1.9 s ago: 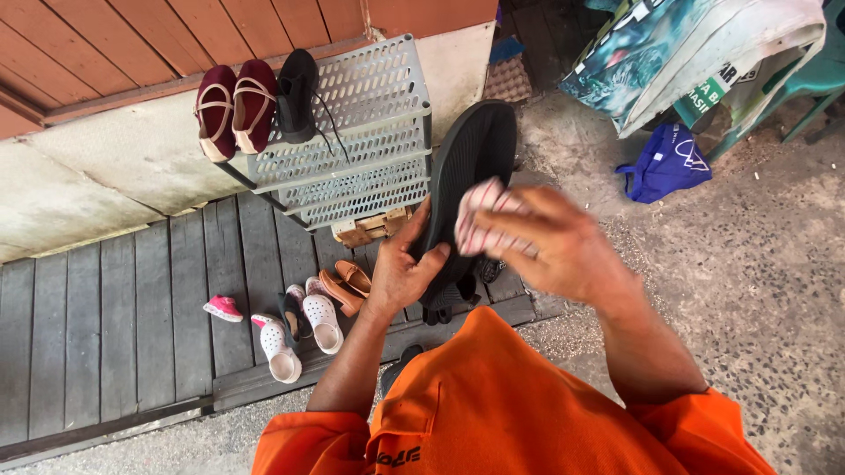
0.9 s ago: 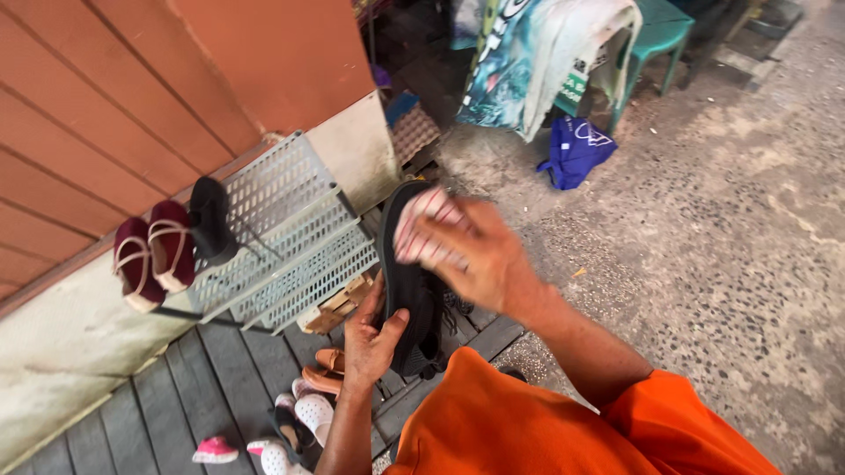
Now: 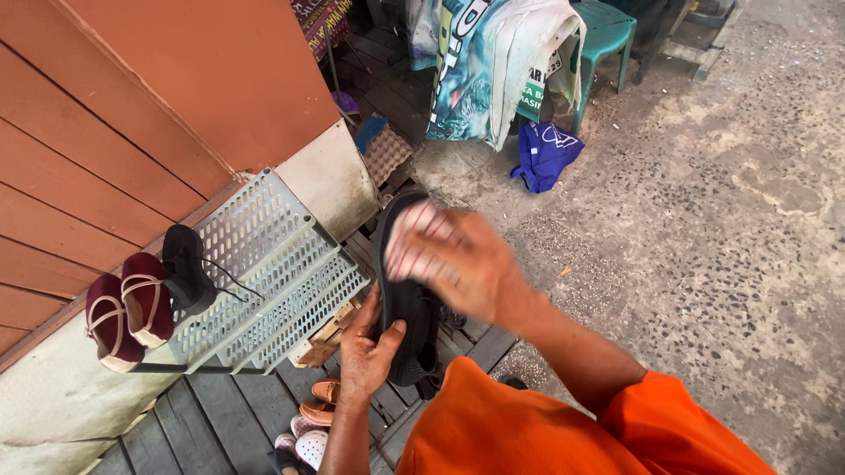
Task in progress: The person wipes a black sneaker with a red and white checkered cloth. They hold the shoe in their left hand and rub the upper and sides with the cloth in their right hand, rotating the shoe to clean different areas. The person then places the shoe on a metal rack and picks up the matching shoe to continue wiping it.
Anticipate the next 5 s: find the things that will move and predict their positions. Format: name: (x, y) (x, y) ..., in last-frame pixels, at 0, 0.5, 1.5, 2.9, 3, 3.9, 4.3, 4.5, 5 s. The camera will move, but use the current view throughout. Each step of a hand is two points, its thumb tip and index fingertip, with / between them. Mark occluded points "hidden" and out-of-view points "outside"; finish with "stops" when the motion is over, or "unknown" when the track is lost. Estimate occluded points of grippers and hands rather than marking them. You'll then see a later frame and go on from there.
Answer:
black sneaker: (408, 293) (405, 307) (332, 265) (302, 230) (293, 230) (308, 237) (326, 253) (299, 249) (297, 254)
red and white checkered cloth: (419, 243) (390, 280) (367, 303) (353, 306) (360, 323) (363, 271) (368, 248) (372, 308) (349, 315)
left hand: (398, 325)/(379, 285) (389, 332)/(369, 288) (332, 332)/(308, 288) (299, 275)/(305, 247) (295, 277)/(295, 250) (315, 299)/(295, 256) (327, 307)/(312, 265) (309, 314)/(294, 268) (299, 314)/(301, 274)
right hand: (413, 272)/(409, 239) (410, 296)/(387, 265) (386, 336)/(356, 307) (363, 333)/(340, 310) (384, 343)/(350, 327) (386, 302)/(355, 278) (386, 277)/(366, 241) (385, 335)/(357, 302) (365, 338)/(334, 317)

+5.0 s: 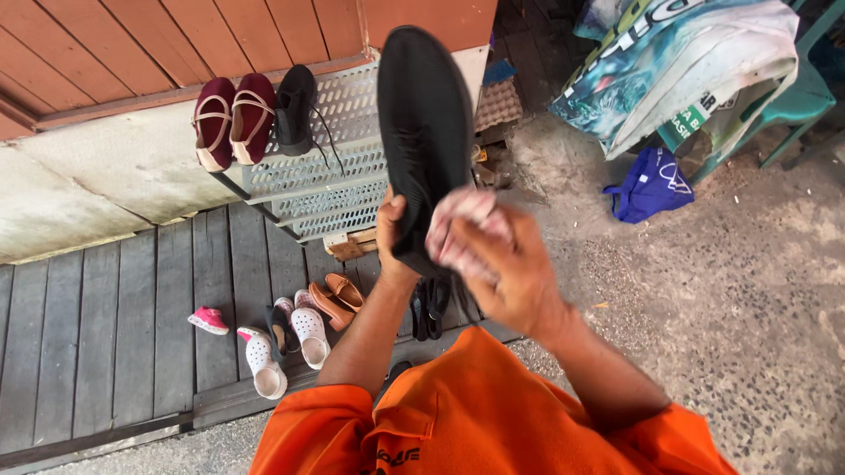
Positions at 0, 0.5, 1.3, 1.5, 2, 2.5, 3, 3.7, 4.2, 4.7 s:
black sneaker: (425, 148) (453, 179) (461, 177) (482, 203) (485, 224) (476, 226) (471, 206) (445, 158) (436, 148) (432, 142)
red and white checkered cloth: (466, 232) (505, 179) (519, 225) (529, 163) (554, 174) (543, 162) (522, 155) (479, 213) (455, 217) (451, 209)
left hand: (399, 205)/(416, 169) (421, 223)/(443, 180) (428, 229)/(421, 173) (454, 245)/(453, 191) (452, 265)/(463, 206) (434, 234)/(471, 229) (446, 227)/(452, 198) (424, 199)/(418, 166) (417, 189)/(408, 157) (416, 193)/(404, 161)
right hand: (464, 261)/(457, 226) (508, 216)/(504, 169) (514, 255)/(497, 230) (519, 198)/(527, 160) (534, 180)/(563, 132) (541, 166)/(561, 123) (508, 175)/(521, 116) (484, 230)/(471, 188) (462, 247)/(456, 205) (457, 240)/(456, 189)

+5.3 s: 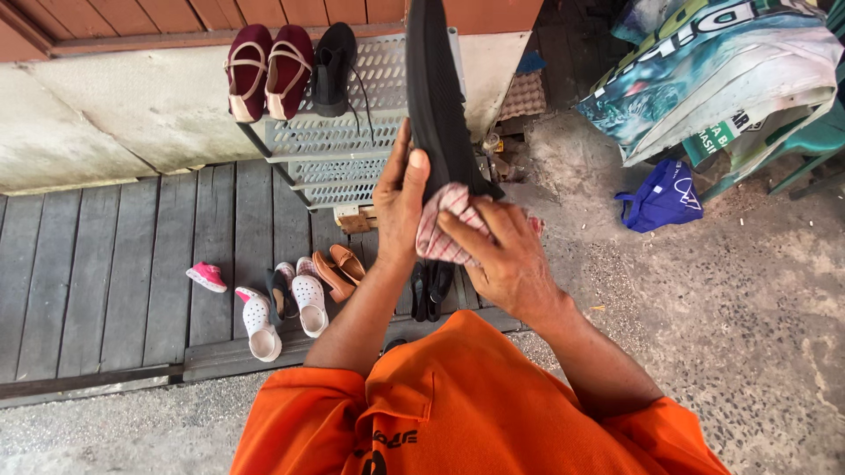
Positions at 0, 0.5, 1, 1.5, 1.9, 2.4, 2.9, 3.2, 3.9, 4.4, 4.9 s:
black sneaker: (440, 112) (419, 115) (466, 197) (522, 196) (587, 219) (648, 240) (649, 233) (633, 206) (572, 215) (480, 174) (442, 194)
red and white checkered cloth: (452, 224) (427, 219) (487, 161) (535, 189) (735, 173) (836, 209) (778, 225) (704, 268) (681, 167) (549, 164) (491, 181)
left hand: (419, 158)/(412, 124) (402, 160)/(397, 125) (455, 201)/(452, 160) (500, 226)/(501, 179) (554, 254)/(560, 203) (622, 276)/(625, 219) (624, 265)/(636, 222) (606, 238)/(617, 210) (543, 254)/(562, 208) (460, 230)/(478, 186) (416, 226)/(437, 199)
right hand: (462, 249)/(445, 218) (439, 247)/(422, 211) (492, 188)/(496, 139) (534, 217)/(543, 181) (721, 189)/(769, 150) (795, 227)/outside (743, 252)/(800, 211) (698, 298)/(707, 259) (669, 203)/(699, 147) (549, 194)/(550, 143) (488, 195)/(490, 147)

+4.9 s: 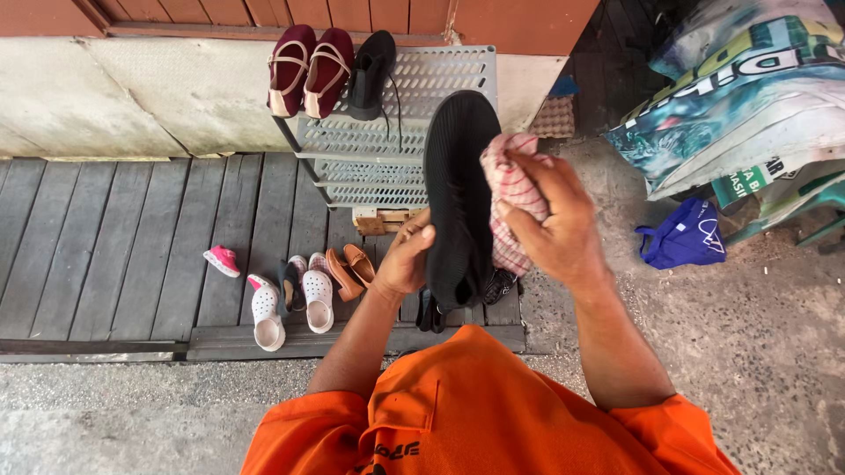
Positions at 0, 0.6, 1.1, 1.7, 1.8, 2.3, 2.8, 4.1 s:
black sneaker: (461, 201) (454, 208) (473, 225) (487, 210) (488, 212) (502, 224) (499, 205) (493, 212)
red and white checkered cloth: (512, 193) (510, 204) (550, 188) (561, 174) (544, 172) (573, 171) (576, 179) (557, 182)
left hand: (431, 229)/(455, 205) (416, 206)/(451, 198) (443, 226)/(463, 207) (467, 215)/(457, 170) (472, 216)/(460, 171) (485, 220)/(480, 178) (475, 207)/(466, 166) (484, 218)/(468, 175)
right hand: (508, 206)/(516, 159) (520, 222)/(515, 173) (552, 202)/(560, 155) (560, 207)/(568, 160) (541, 190)/(552, 153) (547, 202)/(578, 147) (572, 204)/(588, 150) (540, 199)/(569, 147)

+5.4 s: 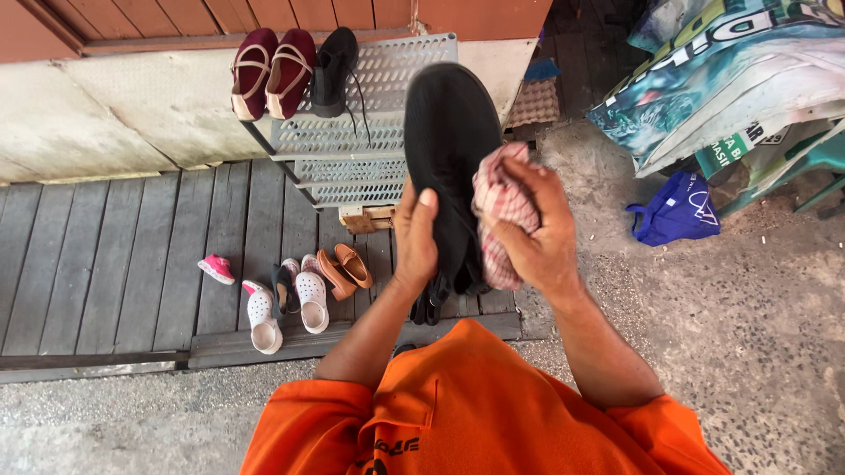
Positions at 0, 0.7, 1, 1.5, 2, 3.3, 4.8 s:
black sneaker: (449, 178) (452, 175) (455, 188) (458, 186) (479, 200) (488, 201) (667, 215)
red and white checkered cloth: (503, 207) (498, 214) (503, 207) (488, 186) (521, 173) (555, 153) (697, 263)
left hand: (429, 195)/(426, 158) (410, 186)/(434, 160) (422, 204)/(464, 196) (429, 200)/(464, 195) (460, 214)/(478, 191) (470, 214)/(471, 182) (635, 227)/(655, 229)
right hand: (493, 215)/(510, 166) (481, 230)/(498, 178) (489, 222)/(500, 180) (478, 213)/(485, 166) (516, 164)/(537, 114) (562, 146)/(589, 98) (680, 289)/(719, 250)

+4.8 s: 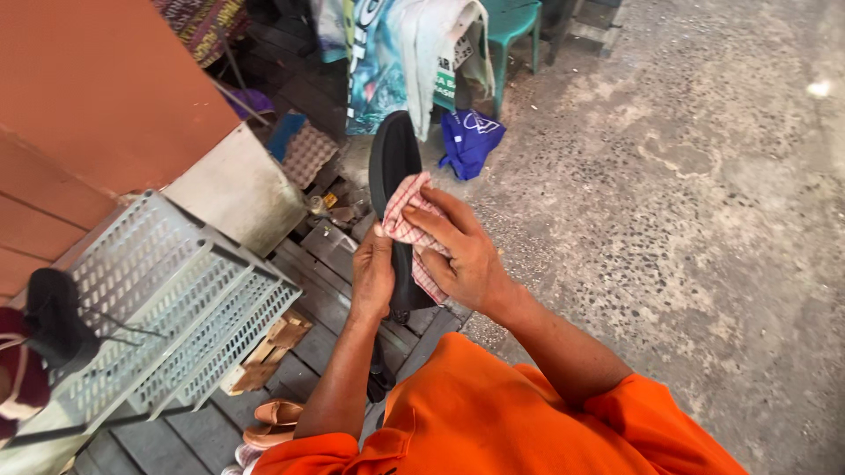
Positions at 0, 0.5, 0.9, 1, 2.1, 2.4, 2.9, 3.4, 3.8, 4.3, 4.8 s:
black sneaker: (395, 198) (428, 218) (436, 228) (421, 227) (296, 268) (274, 271) (292, 262) (316, 263) (291, 267) (302, 275) (310, 286)
red and white checkered cloth: (416, 227) (455, 222) (469, 199) (437, 215) (305, 305) (303, 339) (341, 331) (381, 338) (374, 330) (384, 345) (363, 341)
left hand: (381, 226)/(403, 210) (417, 231)/(427, 214) (420, 240)/(420, 213) (410, 239)/(413, 213) (290, 301)/(286, 264) (254, 295)/(256, 261) (282, 290)/(278, 256) (306, 290)/(300, 258) (267, 302)/(299, 270) (275, 312)/(337, 280) (298, 318)/(300, 280)
right hand: (430, 248)/(412, 210) (448, 235)/(444, 187) (460, 217)/(466, 166) (439, 237)/(436, 184) (312, 321)/(299, 273) (321, 370)/(292, 332) (361, 363)/(328, 327) (404, 368)/(372, 343) (393, 352)/(364, 337) (391, 355)/(367, 335) (375, 362)/(345, 334)

